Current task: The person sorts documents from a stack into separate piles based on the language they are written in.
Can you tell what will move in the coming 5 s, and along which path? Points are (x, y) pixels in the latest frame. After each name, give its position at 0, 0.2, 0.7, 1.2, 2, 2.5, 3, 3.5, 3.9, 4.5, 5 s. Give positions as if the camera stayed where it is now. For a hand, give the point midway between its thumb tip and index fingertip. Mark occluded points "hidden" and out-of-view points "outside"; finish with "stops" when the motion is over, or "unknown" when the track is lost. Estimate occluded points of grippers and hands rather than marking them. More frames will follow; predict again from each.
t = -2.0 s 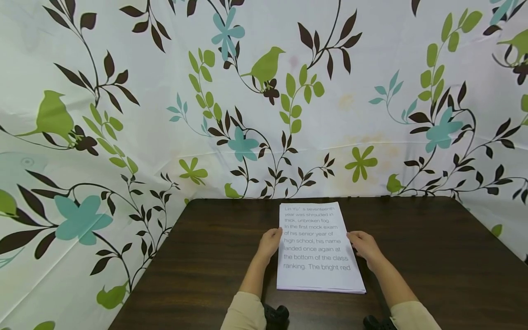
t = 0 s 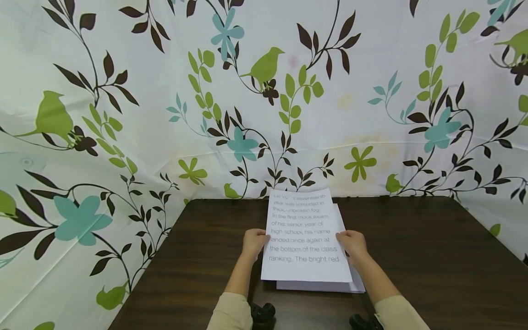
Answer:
white sheet with English text: (303, 232) (296, 227) (277, 223) (256, 222) (239, 235) (238, 244) stops
left hand: (267, 239) (259, 235) (239, 230) (217, 230) (203, 238) (203, 245) (203, 248) (200, 245) (199, 241) (216, 222) (238, 213)
right hand: (338, 238) (330, 234) (309, 227) (288, 226) (272, 238) (268, 247) (267, 252) (265, 252) (273, 244) (291, 225) (316, 215)

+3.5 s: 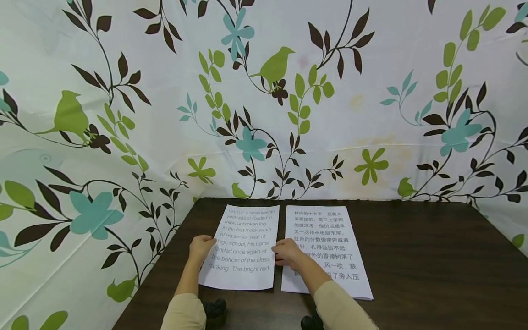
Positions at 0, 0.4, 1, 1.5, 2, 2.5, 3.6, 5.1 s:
left hand: (207, 243) (206, 239) (223, 221) (244, 213) (264, 213) (276, 220) (281, 237) (288, 251)
right hand: (271, 253) (279, 246) (298, 227) (324, 217) (344, 217) (356, 223) (359, 243) (361, 251)

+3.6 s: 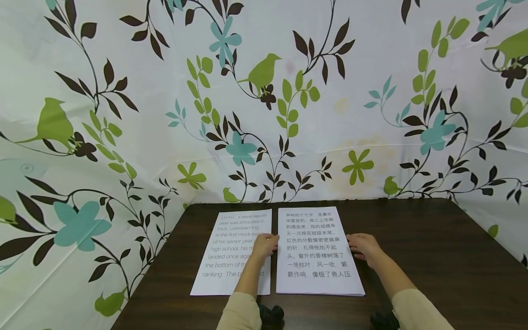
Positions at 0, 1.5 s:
left hand: (274, 240) (281, 253)

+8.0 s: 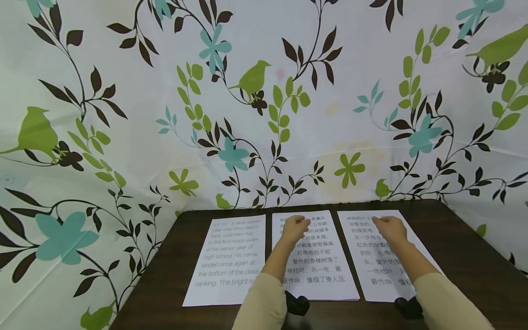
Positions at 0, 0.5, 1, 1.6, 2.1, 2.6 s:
left hand: (307, 221) (285, 220) (272, 233) (272, 245) (273, 242) (270, 240)

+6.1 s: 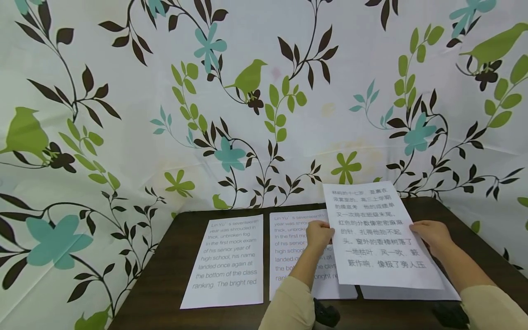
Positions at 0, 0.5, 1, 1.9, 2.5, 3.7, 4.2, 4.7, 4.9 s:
white sheet with Chinese text: (373, 232) (382, 234) (385, 243) (385, 255) stops
left hand: (334, 231) (345, 238) (347, 247) (351, 259) (351, 258) (339, 237) (317, 227) (296, 222) (288, 222)

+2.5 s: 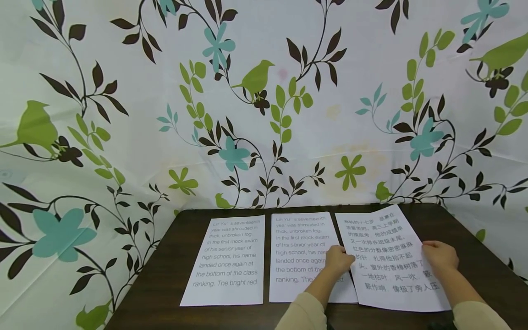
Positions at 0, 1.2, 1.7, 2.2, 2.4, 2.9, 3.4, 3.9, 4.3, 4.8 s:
left hand: (353, 262) (341, 241) (319, 229) (298, 224) (290, 224) (276, 229) (271, 238) (270, 243) stops

